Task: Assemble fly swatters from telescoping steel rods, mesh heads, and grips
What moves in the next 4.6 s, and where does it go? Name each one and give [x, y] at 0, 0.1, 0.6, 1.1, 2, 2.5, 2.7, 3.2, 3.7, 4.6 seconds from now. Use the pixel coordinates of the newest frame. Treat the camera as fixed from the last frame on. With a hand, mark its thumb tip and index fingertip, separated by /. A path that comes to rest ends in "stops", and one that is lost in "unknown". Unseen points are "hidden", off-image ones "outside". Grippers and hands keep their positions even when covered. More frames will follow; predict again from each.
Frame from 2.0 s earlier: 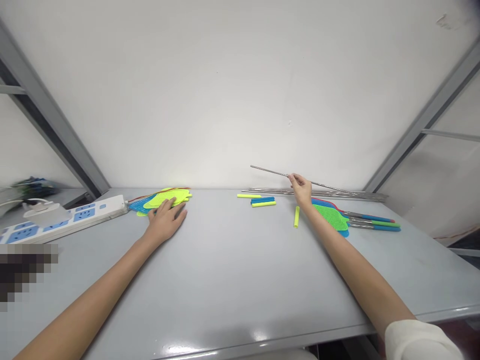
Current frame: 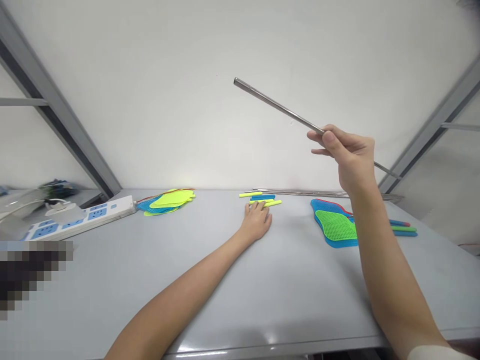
telescoping steel rod: [324, 134] [321, 137] [303, 152] [298, 164] [304, 153] [312, 184] [317, 192] [311, 200] [305, 212] [297, 219]
left hand: [271, 215]/[270, 213] [270, 214]/[268, 212] [267, 209]/[264, 201] [171, 154]/[195, 156] [212, 209]/[210, 221] [222, 226]/[216, 239] [226, 232]/[222, 244] [224, 239]/[222, 249] [234, 243]/[231, 255] [239, 241]/[240, 247]
right hand: [329, 135]/[317, 130] [325, 136]/[313, 133] [297, 156]/[288, 154] [277, 174]/[268, 172] [259, 184]/[257, 200] [276, 183]/[283, 198] [280, 191]/[288, 206] [278, 198]/[284, 214] [267, 212]/[273, 226] [265, 214]/[272, 228]

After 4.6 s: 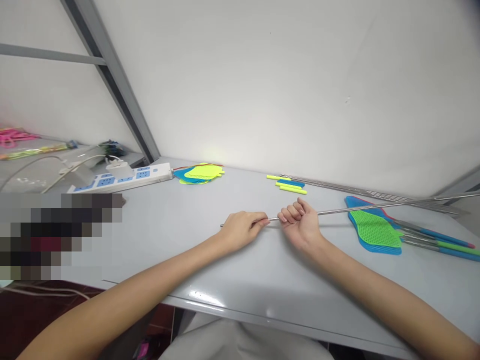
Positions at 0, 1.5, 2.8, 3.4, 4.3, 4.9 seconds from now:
telescoping steel rod: [336, 211] [356, 185] [364, 185] [358, 187] [378, 178] [379, 178]
left hand: [268, 220]/[266, 227] [257, 210]/[250, 220] [266, 223]/[251, 234] [265, 223]/[253, 235] [263, 209]/[268, 217] [257, 203]/[256, 216]
right hand: [298, 200]/[304, 215] [329, 180]/[338, 186] [330, 179]/[333, 195] [325, 182]/[329, 196] [347, 170]/[355, 181] [350, 169]/[359, 180]

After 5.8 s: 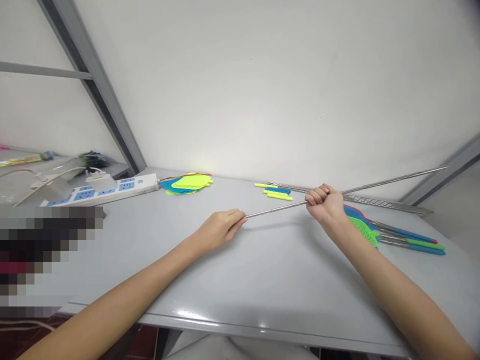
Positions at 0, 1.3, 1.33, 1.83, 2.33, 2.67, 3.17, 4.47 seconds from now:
telescoping steel rod: [337, 194] [351, 190] [351, 190] [345, 197] [344, 199] [341, 204] stops
left hand: [244, 221]/[242, 227] [247, 228]/[242, 238] stops
right hand: [322, 185]/[329, 194] [318, 186]/[320, 198] [318, 186]/[320, 199] [316, 192]/[319, 203] [314, 194]/[316, 206] [311, 198]/[313, 208] [311, 199]/[312, 209] [308, 202]/[309, 212]

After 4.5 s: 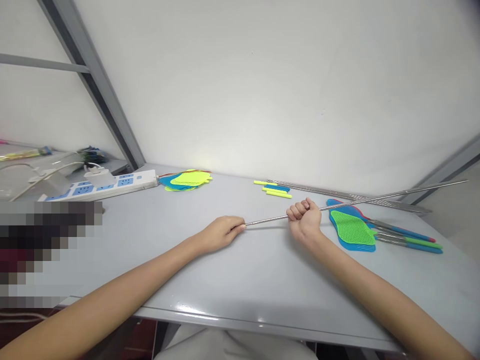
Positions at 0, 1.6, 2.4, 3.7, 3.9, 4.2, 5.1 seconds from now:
telescoping steel rod: [339, 204] [340, 209] [341, 212] [343, 211] [341, 213] [335, 213] [331, 212]
right hand: [307, 199]/[308, 210] [305, 203]/[306, 213] [303, 205]/[303, 215] [301, 205]/[302, 215] [299, 205]/[300, 215] [295, 207]/[297, 216] [301, 206]/[293, 207]

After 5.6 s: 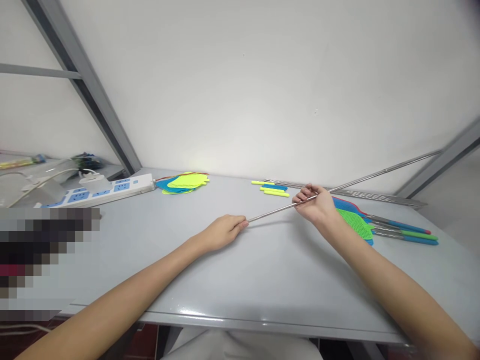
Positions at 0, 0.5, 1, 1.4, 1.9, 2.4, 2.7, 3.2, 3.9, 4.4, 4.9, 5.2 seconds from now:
telescoping steel rod: [331, 191] [351, 172] [358, 168] [339, 166] [324, 183] [319, 184] [319, 186] [321, 183] [319, 182] [324, 175] [317, 182] [306, 192]
left hand: [247, 223]/[237, 234] [257, 230]/[246, 244] [261, 235]/[255, 246] [271, 252]/[268, 271] [264, 249]/[258, 270] [262, 251]/[256, 271] [262, 251]/[256, 271] [262, 251]/[256, 271] [262, 246]/[256, 265] [263, 247]/[259, 268] [263, 250]/[258, 271] [263, 250]/[257, 272]
right hand: [308, 188]/[311, 188] [320, 173]/[328, 174] [324, 168]/[331, 174] [309, 175]/[316, 185] [306, 180]/[309, 192] [302, 182]/[304, 195] [302, 183]/[304, 196] [304, 183]/[302, 198] [300, 185]/[298, 198] [294, 185]/[298, 200] [289, 189]/[293, 203] [286, 193]/[288, 205]

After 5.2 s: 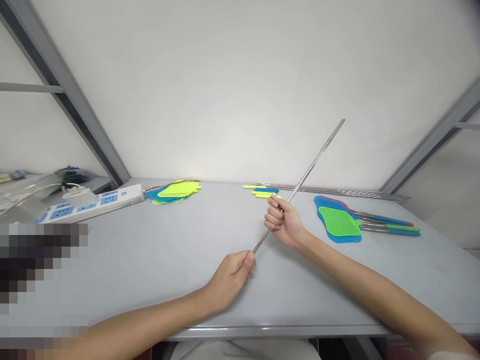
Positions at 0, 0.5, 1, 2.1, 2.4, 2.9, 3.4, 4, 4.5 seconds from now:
telescoping steel rod: [293, 194] [290, 197] [289, 197] [295, 193] [301, 190] [313, 182] [322, 176] [327, 188] [320, 181]
left hand: [254, 254]/[250, 276] [254, 254]/[250, 277] [255, 254]/[250, 277] [255, 244]/[252, 264] [252, 238]/[246, 253] [251, 235]/[250, 250] [252, 239]/[248, 254] [246, 235]/[239, 251] [252, 242]/[246, 262]
right hand: [274, 196]/[277, 208] [271, 200]/[274, 212] [269, 202]/[271, 214] [269, 202]/[273, 212] [274, 195]/[278, 205] [291, 180]/[296, 190] [300, 173]/[304, 193] [301, 182]/[304, 201] [298, 178]/[303, 200]

